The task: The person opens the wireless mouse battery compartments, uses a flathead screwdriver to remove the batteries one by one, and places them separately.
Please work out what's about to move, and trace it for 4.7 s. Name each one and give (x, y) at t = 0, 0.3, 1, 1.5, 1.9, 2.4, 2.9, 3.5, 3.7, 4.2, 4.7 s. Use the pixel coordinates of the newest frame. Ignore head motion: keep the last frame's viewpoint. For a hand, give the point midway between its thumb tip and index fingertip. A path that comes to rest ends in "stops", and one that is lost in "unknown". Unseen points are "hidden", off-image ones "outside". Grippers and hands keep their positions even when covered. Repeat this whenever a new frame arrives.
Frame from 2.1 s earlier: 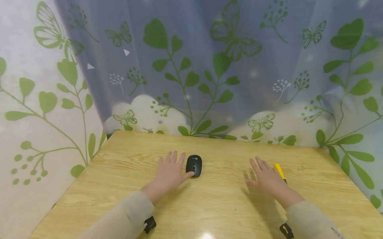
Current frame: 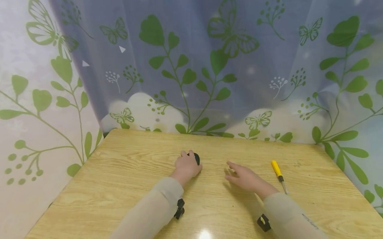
black wireless mouse: (195, 161) (198, 162) (205, 163) (212, 166) (215, 169) stops
left hand: (196, 156) (198, 155) (205, 153) (211, 156) (212, 160) (214, 160) (213, 157) stops
right hand: (225, 166) (225, 165) (219, 163) (218, 158) (216, 159) (218, 159) stops

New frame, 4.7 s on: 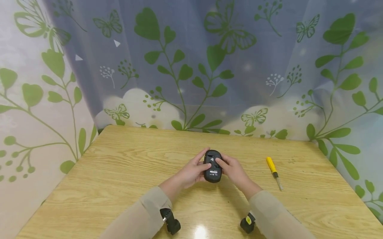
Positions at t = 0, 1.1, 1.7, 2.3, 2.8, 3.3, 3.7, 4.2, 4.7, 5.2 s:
black wireless mouse: (212, 167) (212, 169) (212, 169) (211, 169) (209, 169) (209, 170) (208, 171) (208, 172) stops
left hand: (209, 153) (209, 155) (210, 159) (209, 160) (208, 161) (207, 162) (206, 162) (206, 163) stops

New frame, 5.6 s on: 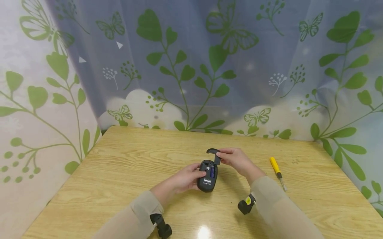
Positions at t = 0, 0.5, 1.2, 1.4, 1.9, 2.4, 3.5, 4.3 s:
black wireless mouse: (208, 176) (201, 169) (194, 164) (193, 163) (193, 164) (193, 165) stops
left hand: (206, 166) (198, 161) (192, 156) (192, 156) (191, 156) (191, 157) stops

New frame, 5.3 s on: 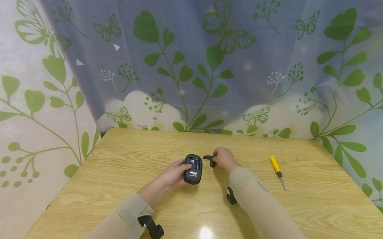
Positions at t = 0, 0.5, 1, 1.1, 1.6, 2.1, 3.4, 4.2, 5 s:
black wireless mouse: (193, 169) (190, 171) (191, 174) (192, 175) (195, 178) (197, 178) (204, 176) (208, 176) (210, 176)
yellow-handled flathead screwdriver: (278, 170) (278, 170) (278, 170) (278, 170) (278, 170) (277, 170) (279, 160) (275, 157) (269, 156)
left hand: (191, 160) (191, 161) (196, 167) (197, 168) (198, 171) (200, 173) (207, 173) (211, 174) (211, 174)
right hand: (212, 156) (219, 155) (231, 154) (235, 154) (263, 155) (273, 161) (269, 156) (267, 152) (262, 151)

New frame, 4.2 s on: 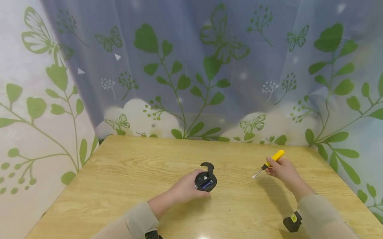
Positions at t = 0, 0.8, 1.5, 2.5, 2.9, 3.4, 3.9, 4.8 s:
black wireless mouse: (206, 182) (207, 181) (208, 183) (211, 184) (212, 184) (214, 185) stops
yellow-handled flathead screwdriver: (270, 162) (264, 160) (264, 161) (253, 165) (249, 164) (244, 168) (242, 170) (247, 171)
left hand: (208, 180) (208, 179) (210, 180) (212, 182) (213, 182) (214, 182) stops
right hand: (263, 157) (258, 156) (259, 157) (247, 159) (243, 160) (239, 163) (234, 167) (239, 166)

